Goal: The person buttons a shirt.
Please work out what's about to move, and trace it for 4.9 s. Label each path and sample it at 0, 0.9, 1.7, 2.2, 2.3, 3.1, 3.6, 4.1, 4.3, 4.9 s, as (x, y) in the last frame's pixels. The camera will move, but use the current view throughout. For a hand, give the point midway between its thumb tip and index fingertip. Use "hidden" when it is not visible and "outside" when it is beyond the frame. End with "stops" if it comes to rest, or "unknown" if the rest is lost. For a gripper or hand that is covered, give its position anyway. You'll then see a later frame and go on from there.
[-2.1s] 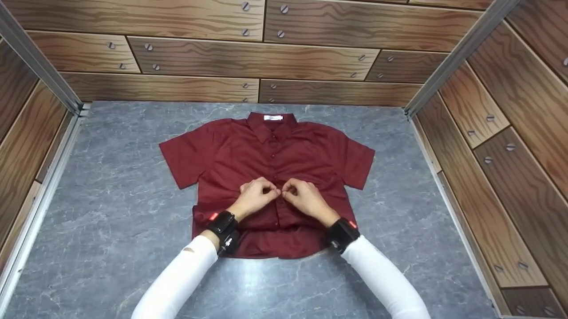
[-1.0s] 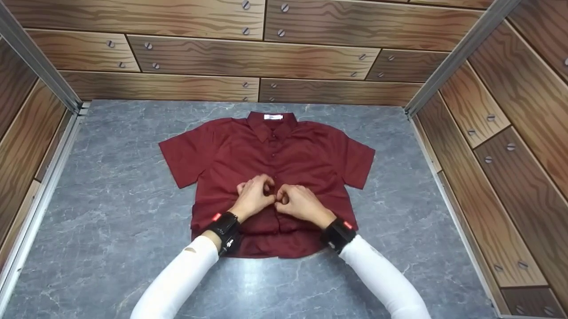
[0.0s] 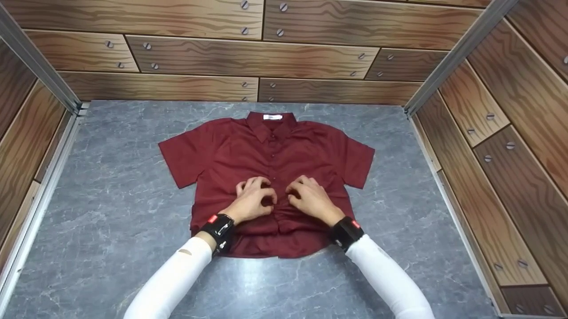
left hand: (282, 209) (255, 187) (248, 179) (215, 188) (214, 191) (214, 200) (217, 200) (213, 197) (211, 186) (212, 183)
right hand: (296, 199) (305, 189) (312, 178) (350, 181) (352, 185) (353, 192) (355, 183) (355, 182) (357, 180) (361, 182)

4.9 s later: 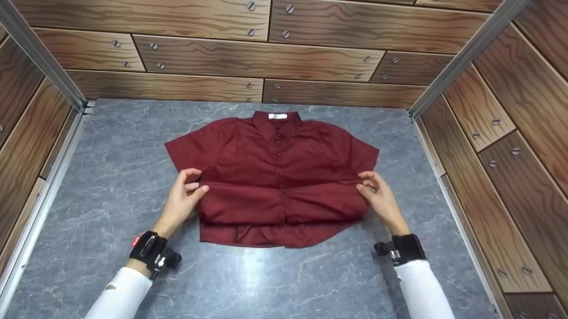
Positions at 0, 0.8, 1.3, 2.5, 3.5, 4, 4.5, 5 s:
dark red short-sleeved shirt: (280, 180) (279, 177) (278, 179) (278, 183) (277, 188) (277, 193) stops
left hand: (216, 184) (217, 154) (218, 151) (285, 218) (284, 205) (283, 225) (281, 204) (280, 190)
right hand: (364, 185) (360, 151) (349, 149) (299, 209) (300, 195) (300, 215) (297, 198) (288, 190)

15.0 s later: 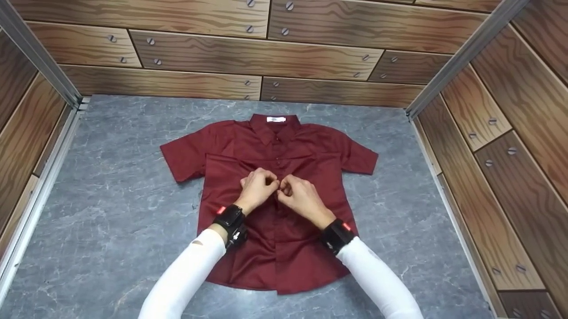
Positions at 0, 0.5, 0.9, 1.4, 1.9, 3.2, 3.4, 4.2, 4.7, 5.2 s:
left hand: (287, 186) (270, 190) (269, 186) (270, 182) (280, 202) (289, 209) (290, 206) (291, 202) stops
right hand: (289, 194) (304, 192) (305, 188) (303, 185) (291, 205) (296, 206) stops

